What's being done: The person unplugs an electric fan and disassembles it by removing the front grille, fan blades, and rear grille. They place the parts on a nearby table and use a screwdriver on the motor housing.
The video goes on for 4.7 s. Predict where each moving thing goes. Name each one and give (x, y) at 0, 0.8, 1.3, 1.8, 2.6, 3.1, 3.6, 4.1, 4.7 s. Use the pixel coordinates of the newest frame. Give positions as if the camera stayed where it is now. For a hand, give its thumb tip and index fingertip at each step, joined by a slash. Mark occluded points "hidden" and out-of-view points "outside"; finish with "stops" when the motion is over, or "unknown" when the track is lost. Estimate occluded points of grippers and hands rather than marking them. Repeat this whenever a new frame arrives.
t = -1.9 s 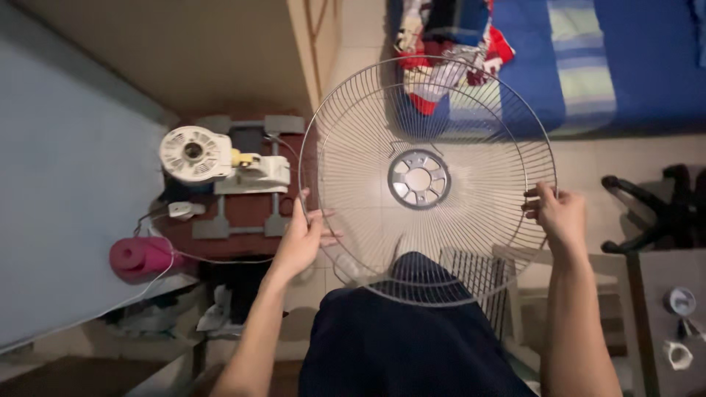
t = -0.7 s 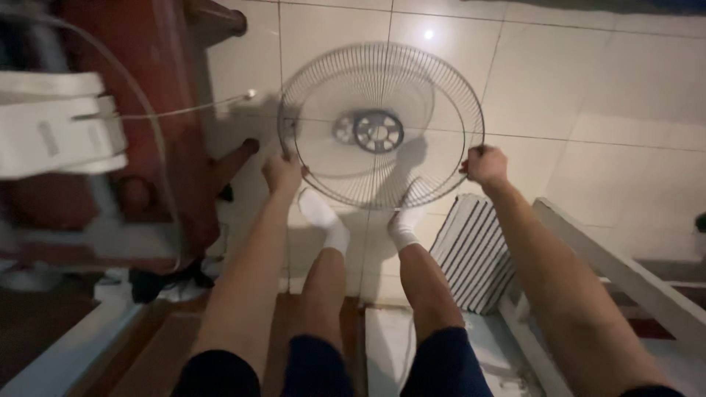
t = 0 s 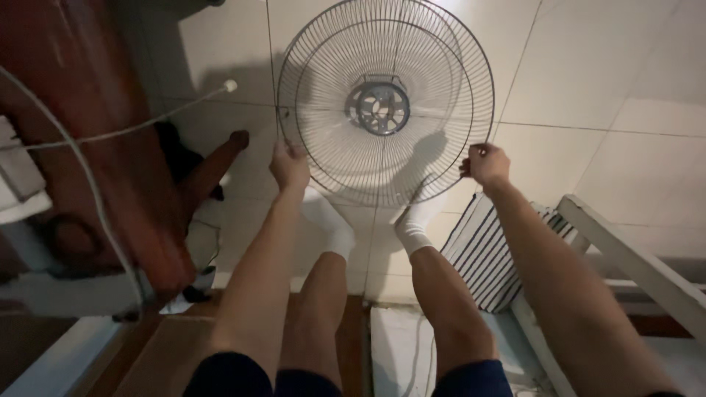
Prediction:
round wire fan grille: (382, 107) (376, 30) (379, 50) stops
left hand: (295, 143)/(292, 145) (294, 89)/(293, 83) (320, 153)/(315, 159) outside outside outside outside outside outside
right hand: (471, 148)/(469, 147) (452, 103)/(450, 99) (432, 165)/(430, 162) outside outside outside outside unknown

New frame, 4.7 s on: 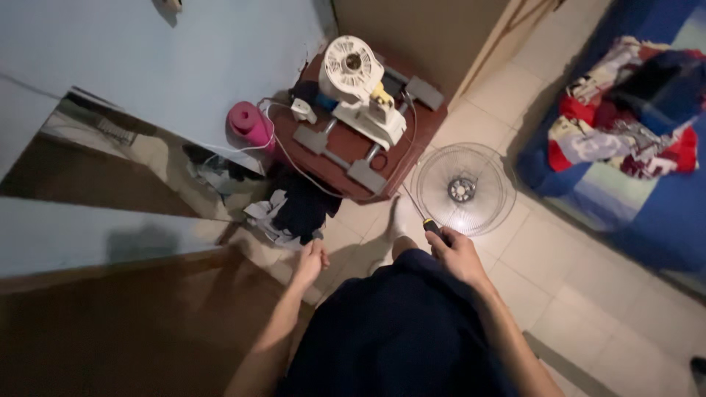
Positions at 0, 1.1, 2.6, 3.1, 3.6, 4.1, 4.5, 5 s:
black and yellow screwdriver: (427, 223) (401, 84) (383, 45) (380, 43) (376, 43) (377, 28) (368, 17) (374, 28)
left hand: (320, 236)/(326, 251) (343, 87)/(349, 22) (344, 84)/(349, 23) stops
right hand: (429, 233)/(435, 247) (408, 90)/(410, 94) (386, 46)/(390, 45) (380, 40)/(393, 47) (381, 45)/(392, 53) outside/(403, 11) (372, 23)/(377, 5) (381, 22)/(392, 19)

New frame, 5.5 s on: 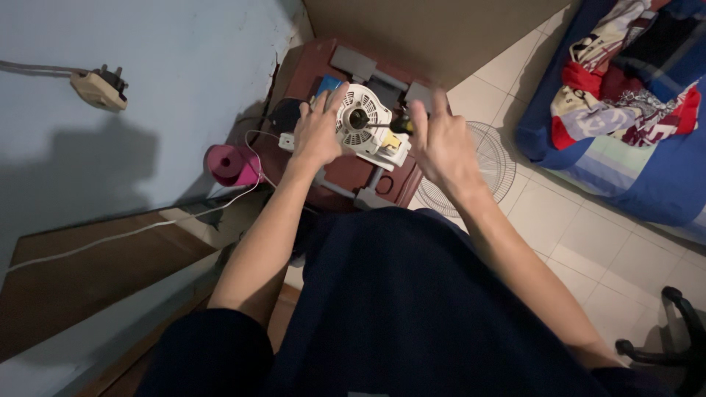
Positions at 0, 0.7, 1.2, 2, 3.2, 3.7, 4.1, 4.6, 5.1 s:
right hand: (410, 108)/(429, 90) (398, 126)/(408, 108) (420, 141)/(401, 125) (410, 148)/(408, 130) (398, 122)/(420, 93) (418, 146)/(408, 133) (411, 108)/(425, 105) (411, 115)/(423, 90) (399, 131)/(400, 103)

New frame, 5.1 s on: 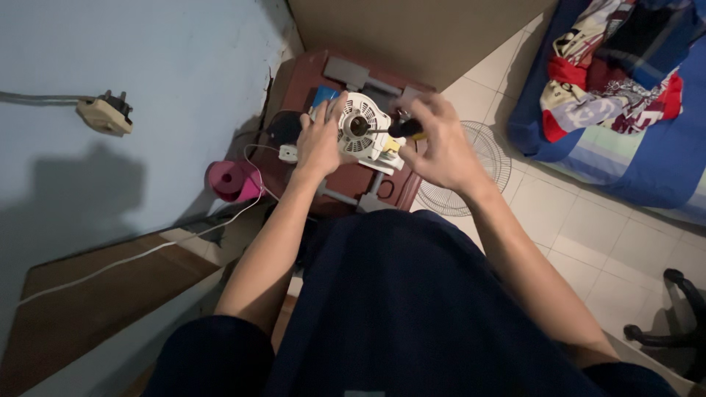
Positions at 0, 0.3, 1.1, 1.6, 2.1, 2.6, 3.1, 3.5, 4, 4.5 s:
black and yellow screwdriver: (397, 130) (401, 132) (426, 140) (455, 162) (478, 168) (426, 165) (332, 205) (333, 199) stops
left hand: (352, 163)/(344, 93) (356, 163)/(345, 93) (354, 165)/(343, 92) (366, 162)/(364, 151) (387, 143)/(389, 128) (443, 164)/(444, 158) (346, 199)/(350, 205) (347, 194)/(347, 201) stops
right hand: (406, 135)/(405, 107) (413, 131)/(414, 117) (445, 149)/(449, 138) (493, 170)/(484, 172) (515, 179)/(505, 180) (464, 165)/(453, 169) (374, 136)/(379, 131) stops

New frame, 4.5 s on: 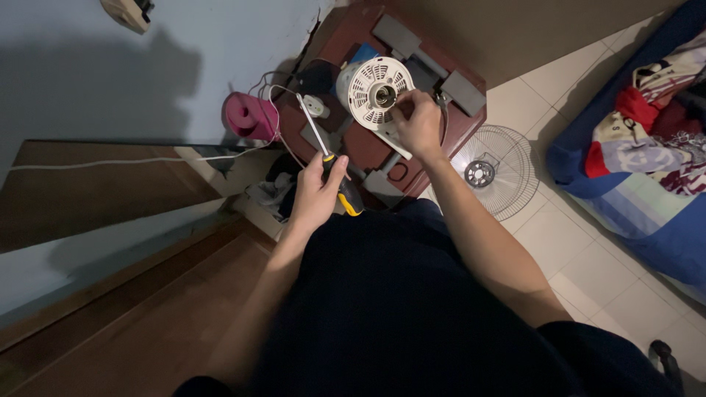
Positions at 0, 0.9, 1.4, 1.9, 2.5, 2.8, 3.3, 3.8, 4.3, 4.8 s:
black and yellow screwdriver: (329, 158) (330, 156) (329, 157) (329, 154) (438, 140) (440, 143) (432, 136) stops
left hand: (345, 158)/(342, 168) (346, 158)/(344, 168) (346, 159)/(343, 169) (346, 156)/(344, 165) (432, 144)/(433, 142) (350, 113)/(340, 109) (360, 101)/(344, 78) stops
right hand: (393, 109)/(398, 102) (393, 109)/(398, 101) (388, 108)/(406, 91) (396, 110)/(413, 92) (455, 163)/(448, 172) (456, 162)/(464, 160) (447, 153)/(456, 151) (444, 150)/(456, 144) stops

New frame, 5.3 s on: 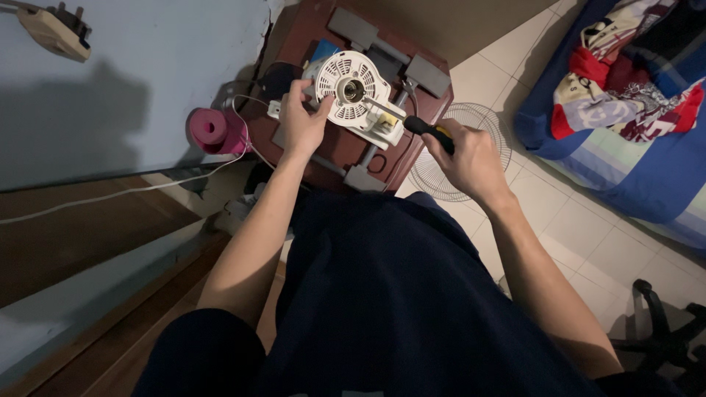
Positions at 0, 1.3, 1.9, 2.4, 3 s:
black and yellow screwdriver: (409, 122) (407, 126) (408, 106) (403, 104) (400, 104)
right hand: (427, 137)/(437, 133) (425, 138)/(432, 140) (423, 122)/(432, 97) (415, 96)/(431, 85) (411, 107)/(418, 92)

